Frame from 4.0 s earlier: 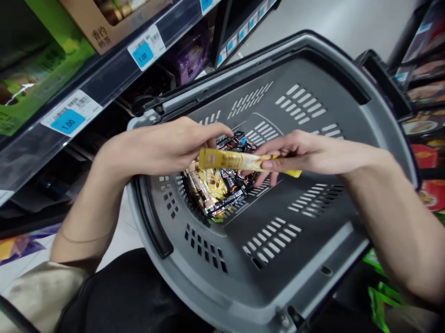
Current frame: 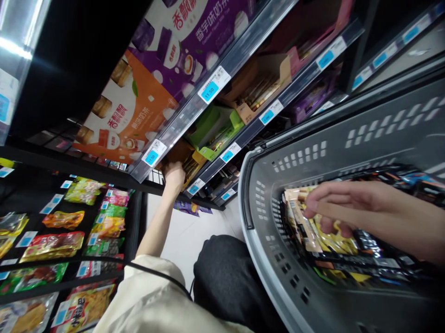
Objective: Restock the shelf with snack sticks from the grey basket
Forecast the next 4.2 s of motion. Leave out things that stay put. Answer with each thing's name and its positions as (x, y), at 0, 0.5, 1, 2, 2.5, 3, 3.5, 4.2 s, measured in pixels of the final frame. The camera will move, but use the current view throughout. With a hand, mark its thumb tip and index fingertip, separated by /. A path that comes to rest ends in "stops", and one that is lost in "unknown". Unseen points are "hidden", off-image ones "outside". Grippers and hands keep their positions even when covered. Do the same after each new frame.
black and orange coffee stick packet: hidden hidden hidden hidden hidden hidden (333, 209) (323, 175)
left hand: (178, 168)/(179, 167) (184, 166)/(184, 162) (197, 164)/(191, 163) (306, 186)/(328, 171) (312, 213)/(325, 202) (303, 220)/(322, 203) (302, 227)/(323, 191) (300, 205)/(321, 162)
right hand: (305, 208)/(307, 212) (300, 210)/(306, 215) (301, 207)/(305, 218) (325, 207)/(320, 202) (368, 272)/(348, 256) unknown

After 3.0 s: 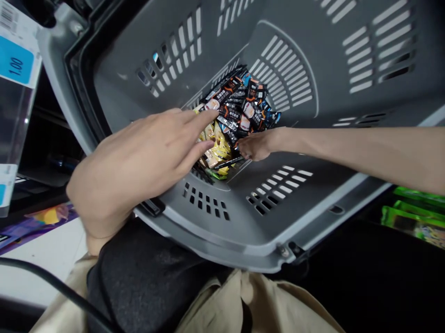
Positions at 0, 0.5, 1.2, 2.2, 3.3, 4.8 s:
black and orange coffee stick packet: hidden (227, 119) (225, 56) (224, 66) (186, 125) (183, 55)
left hand: (214, 146)/(220, 116) (215, 156)/(221, 95) (208, 128)/(217, 22) (212, 142)/(197, 65) (166, 35)/(125, 8) (179, 103)/(164, 39)

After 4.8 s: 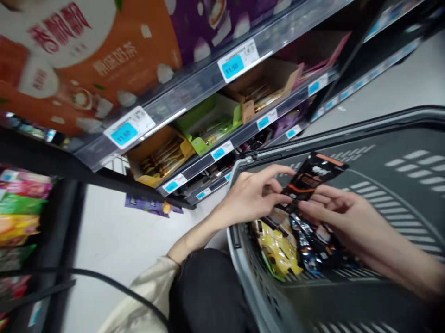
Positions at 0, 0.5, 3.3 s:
black and orange coffee stick packet: (304, 184) (364, 177) (246, 134)
left hand: (292, 199)/(295, 175) (301, 194)/(318, 184) (230, 165)/(216, 143)

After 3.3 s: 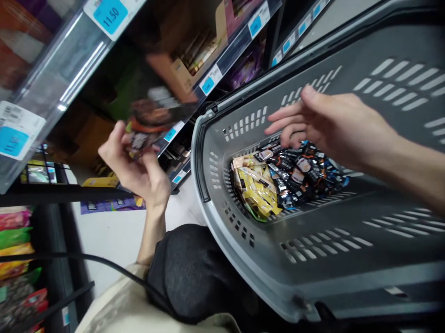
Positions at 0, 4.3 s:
left hand: (151, 145)/(126, 125) (245, 179)/(247, 159)
right hand: (293, 83)/(271, 123) (248, 184)/(249, 181)

